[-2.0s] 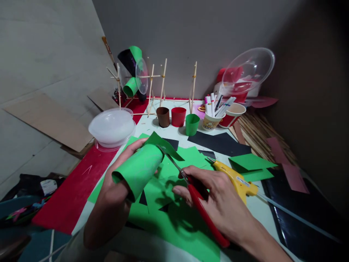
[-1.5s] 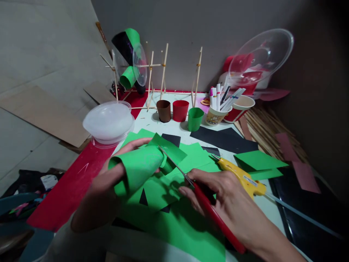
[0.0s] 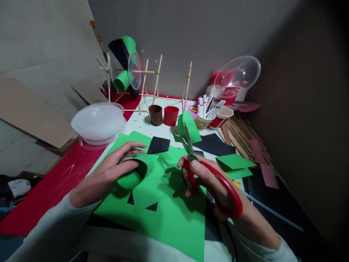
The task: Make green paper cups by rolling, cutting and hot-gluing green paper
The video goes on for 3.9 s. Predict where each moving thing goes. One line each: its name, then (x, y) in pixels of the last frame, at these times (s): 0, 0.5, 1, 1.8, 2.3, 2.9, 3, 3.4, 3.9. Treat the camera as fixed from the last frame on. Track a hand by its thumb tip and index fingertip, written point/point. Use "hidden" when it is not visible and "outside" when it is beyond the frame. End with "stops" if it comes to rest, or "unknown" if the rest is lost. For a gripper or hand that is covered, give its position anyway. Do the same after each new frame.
red-handled scissors: (194, 160) (195, 163) (201, 210) (200, 219) (252, 171) (225, 164) (222, 164) (211, 162) (209, 155)
green paper cup with flower drawing: (133, 173) (143, 163) (144, 164) (146, 166) stops
green paper offcut: (189, 128) (190, 128) (172, 152) (152, 156) (166, 223) hidden hidden hidden hidden
left hand: (141, 159)/(145, 147) (153, 147)/(146, 138) (162, 159)/(186, 128) (161, 164)/(162, 163) (149, 210)/(149, 215) outside outside (139, 153)/(132, 152) (138, 147)/(137, 153)
right hand: (188, 160)/(179, 172) (191, 162)/(180, 178) (216, 223)/(174, 235) (211, 235)/(179, 252) (292, 180)/(210, 179) (242, 162)/(199, 169) (238, 162)/(199, 170) (212, 165)/(188, 167) (189, 161)/(189, 156)

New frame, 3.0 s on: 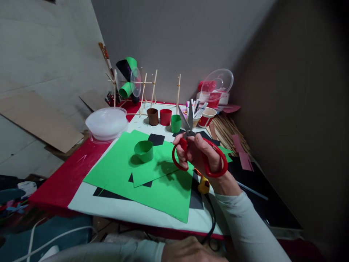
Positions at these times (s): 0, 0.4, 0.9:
left hand: outside (138, 141)/(133, 141) (138, 135)/(137, 140)
right hand: (196, 132)/(179, 145) (184, 137)/(172, 145) (172, 139)/(175, 140)

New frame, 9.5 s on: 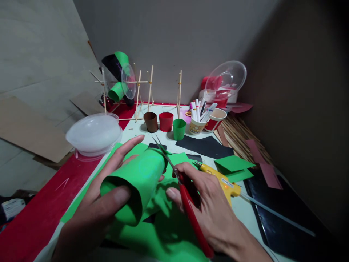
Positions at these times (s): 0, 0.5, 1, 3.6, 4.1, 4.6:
red-handled scissors: (183, 188) (183, 191) (179, 195) (185, 198) (182, 198) (183, 195)
green paper cup with flower drawing: hidden hidden (120, 183) (124, 215) hidden hidden
right hand: (163, 189)/(174, 190) (166, 189)/(178, 197) (166, 193)/(179, 204) (161, 216)/(169, 186) (158, 214)/(174, 194) (165, 203)/(179, 199)

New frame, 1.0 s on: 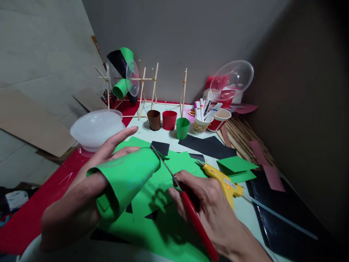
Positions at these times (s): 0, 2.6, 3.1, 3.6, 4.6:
red-handled scissors: (183, 194) (189, 196) (186, 196) (187, 194) (196, 171)
green paper cup with flower drawing: (125, 179) (128, 210) hidden hidden (144, 175)
left hand: (128, 156)/(132, 130) (128, 166)/(128, 137) unknown
right hand: (170, 190)/(183, 202) (165, 213)/(173, 184) (162, 211)/(178, 193) (169, 200)/(182, 198) (174, 171)/(189, 180)

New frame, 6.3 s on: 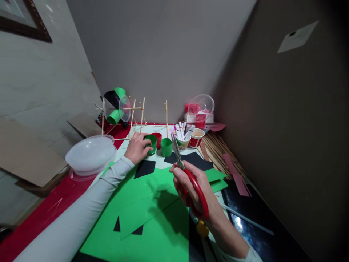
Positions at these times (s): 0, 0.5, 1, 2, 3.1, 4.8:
red-handled scissors: (183, 169) (181, 172) (182, 170) (183, 168) (157, 199) (295, 178)
green paper cup with flower drawing: (151, 144) (151, 149) (149, 120) hidden (148, 128) (148, 128)
left hand: (154, 146)/(153, 139) (154, 149)/(154, 141) (150, 119)/(149, 114) (164, 124)/(164, 123) (143, 181)/(148, 168) (170, 222)/(175, 234)
right hand: (170, 163)/(172, 174) (165, 168)/(170, 177) (172, 164)/(172, 178) (180, 166)/(169, 176) (143, 208)/(149, 219) (275, 170)/(246, 173)

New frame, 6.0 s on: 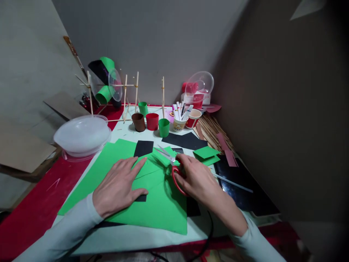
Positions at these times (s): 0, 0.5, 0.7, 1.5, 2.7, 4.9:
red-handled scissors: (176, 164) (160, 161) (162, 161) stops
green paper cup with red markings: (164, 127) (164, 127) (164, 127) (164, 127) (150, 135) (112, 147)
long black paper piece: (184, 140) (184, 140) (184, 140) (187, 136) (145, 180) (143, 186)
left hand: (148, 190)/(146, 160) (137, 177)/(145, 167) (125, 182)/(144, 171) (127, 183)/(143, 174) (124, 162)/(127, 151) (109, 151)/(106, 149)
right hand: (177, 171)/(176, 164) (163, 167)/(162, 164) (173, 160)/(173, 157) (200, 132)/(201, 130) (155, 140)/(153, 131) (144, 217)/(146, 184)

